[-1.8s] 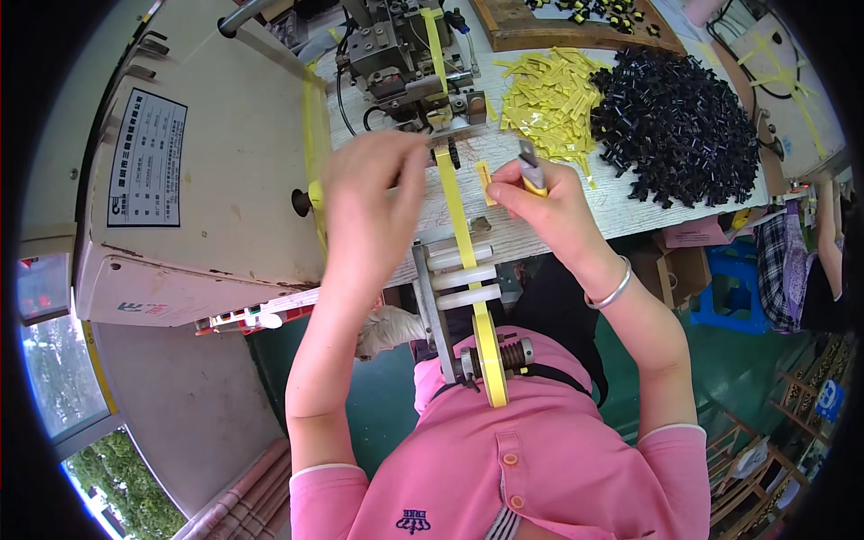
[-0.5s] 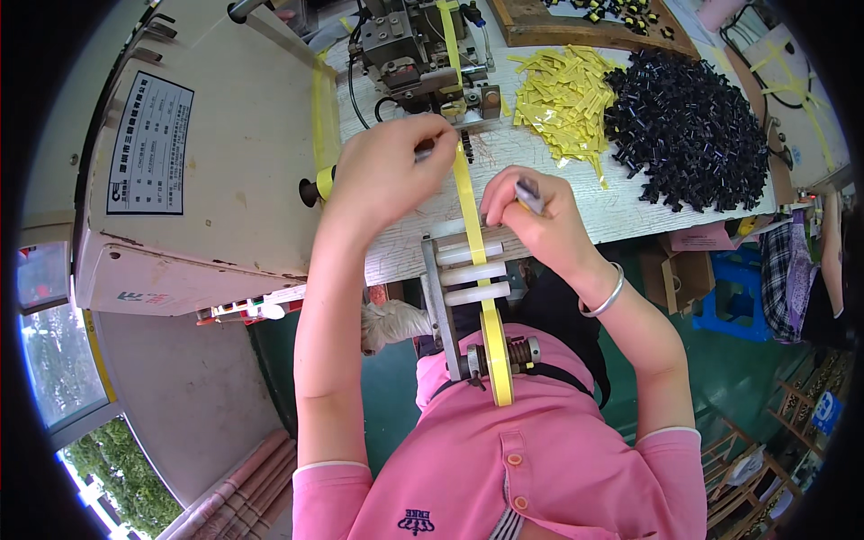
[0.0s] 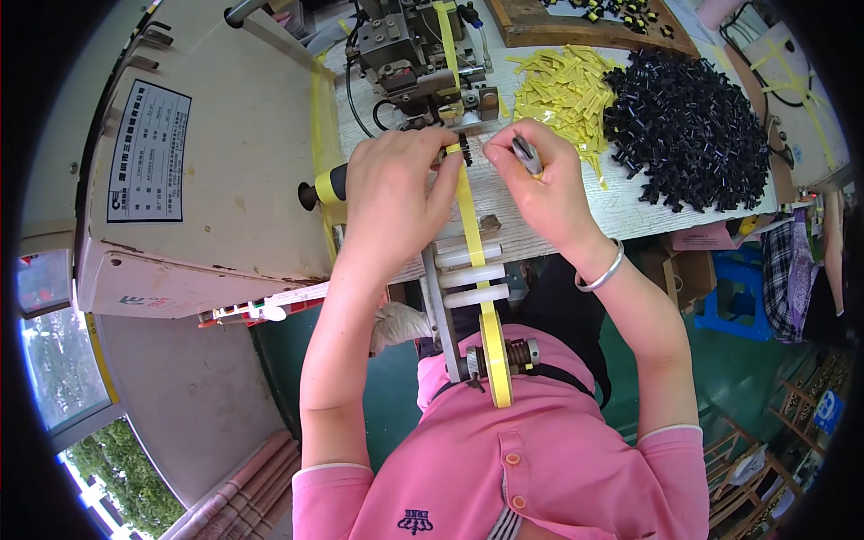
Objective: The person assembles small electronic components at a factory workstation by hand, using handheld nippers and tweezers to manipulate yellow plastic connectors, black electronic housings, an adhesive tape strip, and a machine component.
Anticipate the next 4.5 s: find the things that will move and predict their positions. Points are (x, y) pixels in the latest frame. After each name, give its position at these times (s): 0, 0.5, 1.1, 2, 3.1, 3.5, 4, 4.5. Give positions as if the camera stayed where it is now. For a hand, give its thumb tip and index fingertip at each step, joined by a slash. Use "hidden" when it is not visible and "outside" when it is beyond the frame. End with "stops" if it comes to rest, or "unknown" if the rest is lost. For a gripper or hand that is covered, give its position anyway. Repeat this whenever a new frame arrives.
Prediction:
yellow utility knife: (528, 157) (518, 141) (525, 151) (490, 237) (505, 181) (493, 175) (548, 179) (540, 182)
black plastic bobbin: (464, 150) (467, 149) (466, 152) (465, 157) (459, 157) (457, 155) (457, 154) (458, 169)
left hand: (451, 155)/(447, 137) (456, 155)/(447, 144) (465, 159)/(460, 146) (452, 156)/(445, 151) (455, 187)/(452, 141) (457, 184)/(453, 141) (450, 166)/(447, 149) (445, 323)/(447, 235)
right hand: (488, 153)/(494, 152) (484, 141)/(492, 141) (499, 151)/(508, 147) (470, 193)/(472, 220) (512, 189)/(517, 178) (517, 189)/(515, 177) (545, 190)/(559, 178) (506, 175)/(509, 164)

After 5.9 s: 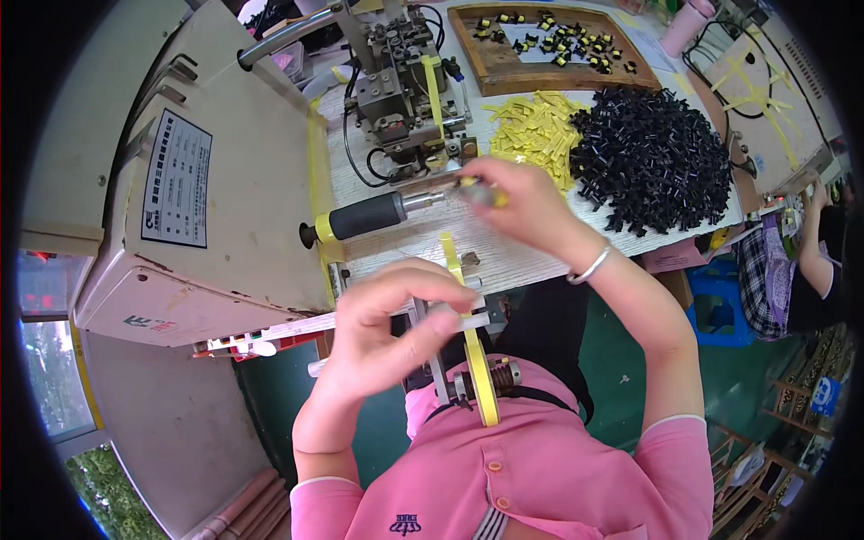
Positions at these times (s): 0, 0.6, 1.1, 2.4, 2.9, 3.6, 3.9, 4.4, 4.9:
yellow utility knife: (486, 194) (553, 78) (564, 117) (514, 203) (503, 179) (477, 183) (483, 177) (489, 88) (475, 79)
black plastic bobbin: hidden hidden hidden (456, 213) (454, 189) (432, 196) stops
left hand: (443, 325)/(463, 304) (394, 215)/(394, 207) (397, 217)/(398, 209) (441, 223)/(437, 200) (406, 220)/(394, 184) (400, 215)/(390, 202) (429, 212)/(423, 191) stops
right hand: (471, 202)/(454, 173) (521, 85)/(525, 73) (572, 117)/(566, 112) (471, 212)/(452, 204) (459, 198)/(454, 177) (441, 200)/(444, 203) (442, 195)/(444, 199) (448, 60)/(439, 63) (436, 85)/(438, 97)

